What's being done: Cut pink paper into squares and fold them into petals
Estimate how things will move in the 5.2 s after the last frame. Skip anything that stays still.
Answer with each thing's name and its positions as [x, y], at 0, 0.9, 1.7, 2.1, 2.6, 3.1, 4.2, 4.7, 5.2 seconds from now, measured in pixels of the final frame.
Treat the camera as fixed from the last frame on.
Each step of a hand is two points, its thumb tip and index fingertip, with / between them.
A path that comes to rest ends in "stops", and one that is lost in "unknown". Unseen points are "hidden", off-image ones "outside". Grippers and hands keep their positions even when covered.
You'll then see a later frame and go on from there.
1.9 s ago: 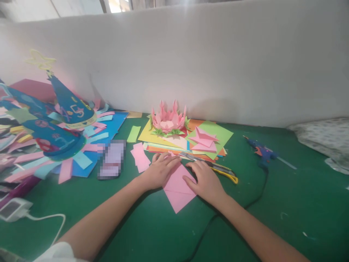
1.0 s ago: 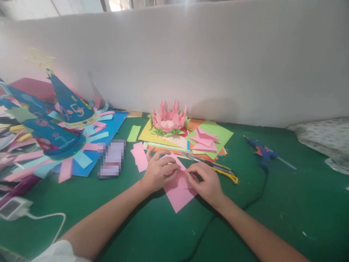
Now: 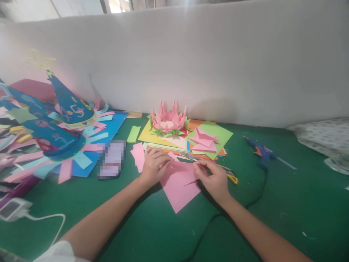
pink paper folded into a triangle: [180, 172] [174, 179] [175, 175] [175, 171] [176, 170] [177, 169] stops
left hand: [172, 160]/[173, 162] [167, 160]/[175, 164] [177, 173]/[182, 172] [172, 175]/[180, 172] [173, 167]/[177, 167] [171, 173]/[180, 173] [174, 178]/[180, 176] [174, 177]/[180, 176] [174, 176]/[184, 178]
right hand: [197, 165]/[195, 167] [187, 185]/[178, 186] [185, 185]/[183, 187] [182, 174]/[185, 175] [183, 171]/[185, 171] [185, 169]/[182, 171] [189, 178]/[181, 177] [189, 179]/[180, 178] [189, 182]/[183, 181]

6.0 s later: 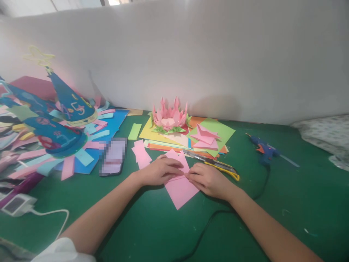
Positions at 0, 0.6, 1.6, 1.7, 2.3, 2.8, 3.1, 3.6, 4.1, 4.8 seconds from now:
yellow utility knife: [218, 165] [218, 165] [218, 165] [218, 165] [218, 165] [218, 165] [218, 165] [218, 165] [209, 161] [207, 160]
left hand: [176, 175]/[186, 177] [176, 175]/[186, 177] [176, 175]/[185, 175] [176, 175]/[185, 175] [170, 174]/[185, 176] [170, 173]/[184, 176] [171, 174]/[184, 176] [172, 174]/[185, 175] [176, 180]/[183, 170] [175, 180]/[179, 175]
right hand: [191, 179]/[187, 180] [197, 177]/[191, 178] [192, 181]/[183, 178] [192, 182]/[182, 178] [181, 187]/[173, 183] [174, 192]/[164, 186] [174, 191]/[164, 186] [196, 176]/[196, 183] [203, 160]/[199, 154] [204, 161]/[197, 155]

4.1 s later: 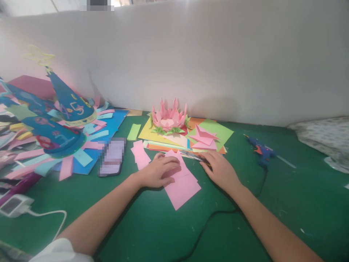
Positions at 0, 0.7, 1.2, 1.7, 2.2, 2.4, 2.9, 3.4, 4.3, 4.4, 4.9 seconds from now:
yellow utility knife: [207, 162] [206, 161] [210, 168] [209, 168] [210, 170] [210, 170] [207, 172] [206, 172] [198, 175] [198, 175] [196, 177]
left hand: [175, 180]/[182, 170] [174, 180]/[178, 176] [174, 181]/[181, 175] [173, 172]/[185, 169] [169, 171]/[185, 170] [170, 170]/[184, 170] [168, 171]/[184, 167] [171, 171]/[184, 167] stops
right hand: [202, 161]/[197, 155] [202, 162]/[195, 156] [199, 167]/[190, 166] [198, 169]/[188, 170] [202, 171]/[190, 174] [202, 171]/[191, 173] [196, 174]/[188, 174] [198, 174]/[189, 175] [192, 178]/[184, 178] [192, 178]/[184, 178] [190, 180]/[183, 180]

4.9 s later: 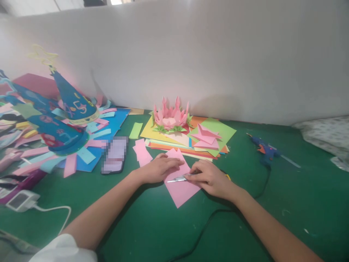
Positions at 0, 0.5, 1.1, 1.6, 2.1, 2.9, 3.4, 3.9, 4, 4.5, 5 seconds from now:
yellow utility knife: [197, 176] [199, 175] [193, 180] [200, 175] [203, 174] [203, 174] [203, 174] [203, 174] [203, 174] [203, 174] [202, 169]
pink paper folded into a triangle: [180, 167] [179, 166] [180, 167] [180, 164] [174, 162] [177, 161] [180, 162] [202, 141] [201, 140] [208, 135] [208, 135]
pink paper offcut strip: hidden hidden hidden hidden [152, 151] [142, 150] stops
left hand: [173, 169]/[185, 166] [174, 168]/[185, 167] [174, 169]/[185, 166] [170, 170]/[181, 165] [152, 148]/[156, 138] [177, 166]/[176, 152] [174, 158]/[175, 151] [172, 160]/[171, 151] [172, 160]/[172, 151] [173, 160]/[173, 155] [172, 159]/[172, 150]
right hand: [192, 178]/[185, 179] [193, 177]/[185, 176] [190, 183]/[182, 184] [195, 168]/[186, 166] [185, 171]/[178, 165] [186, 170]/[177, 162] [191, 165]/[182, 161] [202, 154]/[202, 142] [201, 155]/[200, 143] [212, 149]/[211, 137] [200, 172]/[194, 166]

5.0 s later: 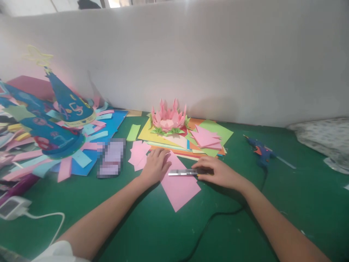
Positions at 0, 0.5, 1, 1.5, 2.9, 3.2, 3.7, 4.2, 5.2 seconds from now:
yellow utility knife: [200, 172] [202, 158] [209, 160] stops
pink rectangular paper sheet: [177, 182] [179, 187] stops
left hand: [170, 161]/[170, 152] [178, 172]/[170, 151] [180, 175]/[170, 151] [178, 174]/[176, 155] [174, 177]/[178, 178] [172, 170]/[176, 170] [172, 169]/[176, 168] stops
right hand: [198, 175]/[192, 168] [191, 166]/[187, 155] [180, 182]/[172, 167] [183, 175]/[176, 163] [185, 174]/[178, 170] [183, 178]/[176, 176] [185, 179]/[177, 176] [187, 180]/[178, 177] [187, 182]/[177, 180]

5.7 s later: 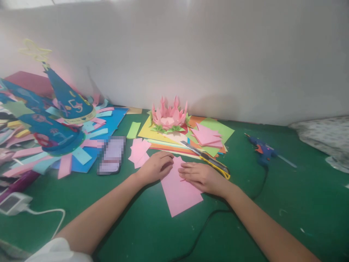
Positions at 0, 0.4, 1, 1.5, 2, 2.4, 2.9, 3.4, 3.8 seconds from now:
left hand: [172, 165]/[175, 165] [172, 165]/[176, 164] [171, 165]/[177, 163] [172, 165]/[177, 163] [172, 165]/[177, 163] [176, 172]/[178, 169] [178, 176]/[178, 168] [180, 178]/[180, 161] [180, 178]/[180, 161]
right hand: [187, 180]/[178, 179] [187, 180]/[178, 179] [188, 179]/[178, 179] [188, 179]/[178, 178] [187, 179]/[178, 178] [187, 180]/[177, 176] [187, 180]/[177, 175] [184, 174]/[180, 176] [184, 171]/[182, 172]

